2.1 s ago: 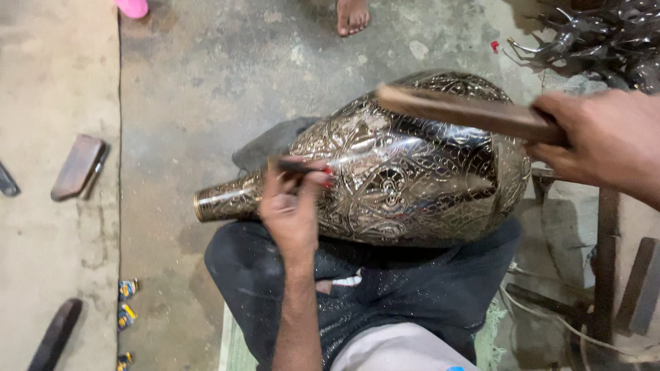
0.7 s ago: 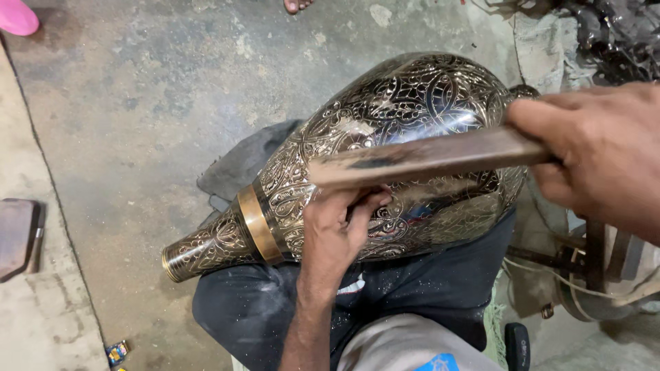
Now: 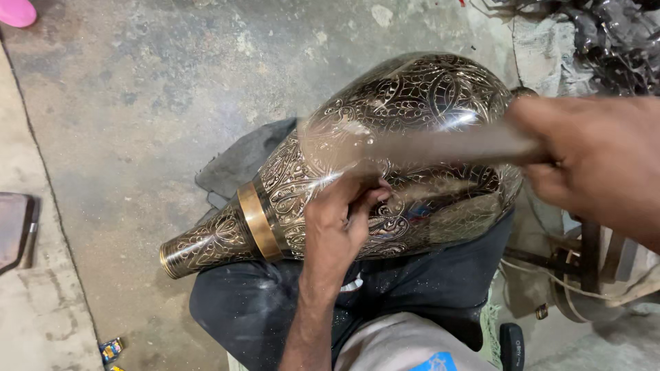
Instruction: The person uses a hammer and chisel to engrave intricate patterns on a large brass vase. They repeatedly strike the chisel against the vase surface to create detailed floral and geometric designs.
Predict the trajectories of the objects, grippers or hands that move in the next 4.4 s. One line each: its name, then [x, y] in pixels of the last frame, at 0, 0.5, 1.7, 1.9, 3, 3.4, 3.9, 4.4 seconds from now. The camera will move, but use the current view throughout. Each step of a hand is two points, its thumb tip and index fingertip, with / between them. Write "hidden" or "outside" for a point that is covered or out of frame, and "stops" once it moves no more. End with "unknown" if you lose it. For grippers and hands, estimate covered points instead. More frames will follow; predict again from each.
flat wooden mallet stick: [433, 146] [467, 66] [420, 89] [426, 72] [390, 167] [414, 65] [391, 144] [383, 167]
small metal chisel: [367, 182] [367, 184] [364, 183] [362, 182] [352, 208] [359, 185] [358, 188] [349, 207]
left hand: [372, 191]/[377, 178] [373, 192]/[372, 164] [373, 194]/[370, 171] [371, 198]/[372, 182] [367, 198]/[368, 181] [370, 196]/[371, 183] [364, 195]/[369, 185] [363, 196]/[366, 184]
right hand: [540, 174]/[544, 159] [529, 136]/[539, 100] [524, 149]/[515, 130] [521, 156]/[509, 135] [490, 165]/[478, 135] [479, 147]/[470, 131] [509, 152]/[494, 129] [506, 143]/[487, 134]

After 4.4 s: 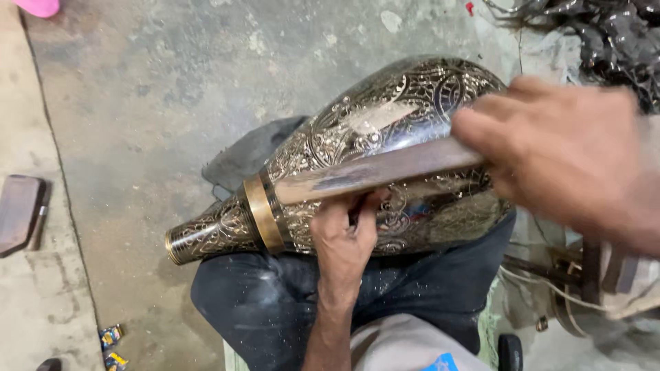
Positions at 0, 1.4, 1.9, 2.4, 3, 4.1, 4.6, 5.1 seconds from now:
flat wooden mallet stick: [392, 169] [380, 179] [372, 175] [365, 171] [333, 119] [330, 140] [333, 127] [331, 133]
small metal chisel: [357, 206] [356, 213] [354, 213] [354, 210] [351, 191] [346, 192] stops
left hand: [371, 196]/[375, 185] [367, 198]/[373, 188] [366, 195]/[370, 187] [368, 194]/[369, 181] [365, 196]/[366, 186] [358, 193]/[359, 185] [361, 194]/[359, 185] [360, 198]/[358, 191]
right hand: [514, 153]/[497, 143] [480, 154]/[458, 137] [486, 152]/[457, 134] [490, 150]/[463, 137] [470, 132]/[455, 107] [484, 153]/[475, 128] [470, 148]/[471, 133] [458, 140]/[461, 116]

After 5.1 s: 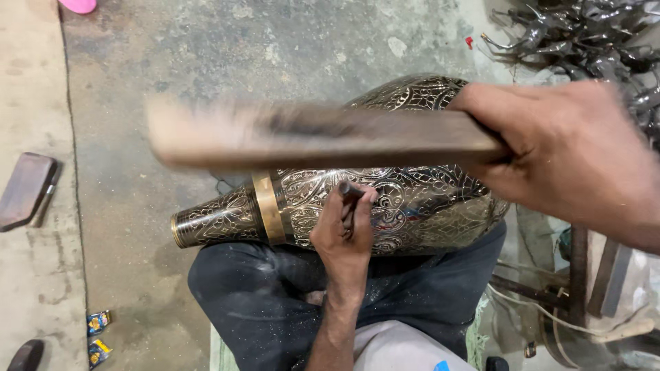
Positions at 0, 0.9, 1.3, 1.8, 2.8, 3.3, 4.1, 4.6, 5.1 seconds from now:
flat wooden mallet stick: [340, 136] [503, 205] [547, 193] [457, 193] [482, 160] [502, 133] [446, 154] [583, 199] [562, 195]
small metal chisel: [350, 194] [419, 163] [423, 168] [417, 168] [404, 167] [397, 170] [370, 164] [171, 307] [237, 321]
left hand: [365, 199]/[363, 193] [408, 182]/[425, 157] [390, 173]/[428, 161] [408, 186]/[420, 176] [395, 183]/[405, 162] [385, 182]/[401, 158] [368, 175]/[377, 162] [186, 301]/[163, 300] [252, 314]/[228, 313]
right hand: [457, 145]/[460, 123] [534, 263]/[539, 222] [527, 257]/[534, 236] [502, 238]/[507, 208] [512, 216]/[520, 191] [489, 201]/[502, 176] [520, 219]/[521, 191] [517, 210]/[531, 214] [519, 215]/[525, 203]

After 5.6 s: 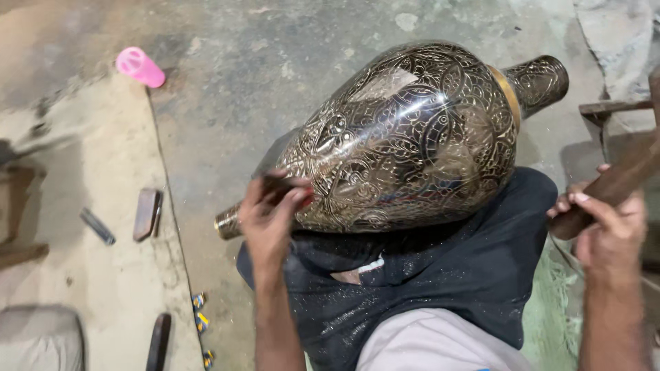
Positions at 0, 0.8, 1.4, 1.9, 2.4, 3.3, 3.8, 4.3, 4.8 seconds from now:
flat wooden mallet stick: [617, 183] [606, 154] [500, 95] [481, 89] [426, 141] [494, 76] [487, 82] [421, 140] [451, 103]
small metal chisel: [286, 184] [358, 130] [367, 136] [370, 135] [359, 142] [363, 137] [357, 132] [351, 142] [353, 132]
left hand: [297, 192]/[284, 173] [353, 145]/[365, 120] [359, 149]/[371, 130] [357, 149]/[368, 137] [355, 153]/[364, 132] [354, 155]/[360, 132] [349, 146]/[357, 123] [351, 151]/[357, 133] [346, 148]/[353, 127]
right hand: [583, 201]/[602, 179] [575, 231]/[577, 237] [504, 164]/[509, 151] [488, 158]/[485, 132] [485, 175]/[487, 156] [440, 102]/[453, 107] [469, 135]/[469, 116] [494, 175]/[492, 149] [491, 161]/[474, 138]

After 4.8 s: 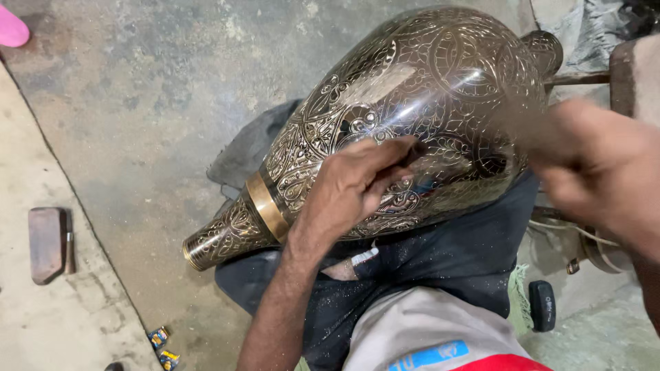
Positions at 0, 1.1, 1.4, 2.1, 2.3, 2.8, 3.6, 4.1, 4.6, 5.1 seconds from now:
flat wooden mallet stick: [505, 108] [538, 104] [622, 99] [560, 105] [465, 135] [463, 120] [453, 113] [489, 126] [493, 136] [539, 140]
small metal chisel: [411, 154] [407, 152] [407, 152] [403, 154] [396, 158] [389, 159] [382, 159] [404, 156] [402, 156] [445, 169]
left hand: [400, 171]/[412, 149] [387, 169]/[402, 144] [397, 169]/[405, 144] [387, 173]/[401, 145] [396, 173]/[397, 152] [390, 171]/[391, 152] [395, 171]/[391, 149] [395, 172]/[405, 145] [398, 169]/[405, 148] [415, 176]/[447, 156]
right hand: [556, 178]/[536, 152] [533, 171]/[546, 160] [540, 171]/[537, 139] [542, 169]/[532, 132] [545, 174]/[530, 137] [558, 155]/[548, 128] [545, 152]/[552, 129] [567, 161]/[568, 153] [556, 174]/[559, 151] [532, 226]/[549, 201]

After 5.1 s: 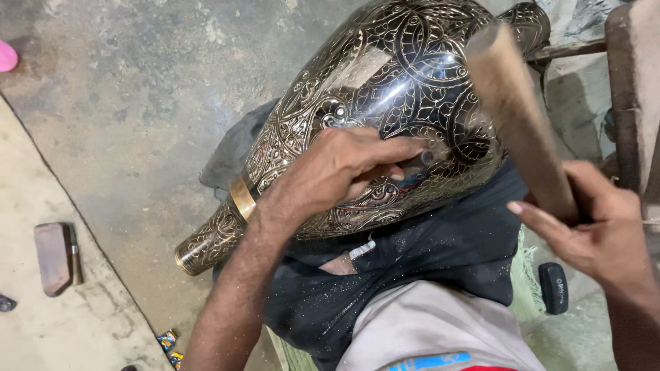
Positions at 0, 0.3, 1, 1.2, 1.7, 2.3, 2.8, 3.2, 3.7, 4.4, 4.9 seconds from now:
flat wooden mallet stick: [524, 124] [620, 125] [536, 141] [623, 133] [541, 140] [471, 160] [478, 159] [473, 161] [473, 160] [522, 137] [460, 158]
small metal chisel: [420, 161] [426, 160] [422, 162] [423, 161] [422, 162] [411, 166] [414, 163] [408, 165] [407, 164] [422, 153] [402, 165]
left hand: [392, 169]/[420, 148] [389, 170]/[425, 148] [403, 173]/[418, 158] [404, 176]/[417, 160] [401, 178]/[424, 150] [387, 168]/[425, 145] [400, 174]/[421, 156] [398, 173]/[423, 149] [392, 171]/[423, 148] [384, 165]/[418, 144] [393, 173]/[415, 147]
right hand: [521, 214]/[538, 186] [527, 211]/[535, 195] [526, 214]/[541, 199] [518, 207]/[535, 203] [522, 206]/[537, 193] [517, 212]/[521, 188] [510, 209]/[514, 186] [520, 217]/[524, 190] [515, 212]/[520, 188] [506, 202]/[525, 192] [507, 213]/[513, 188]

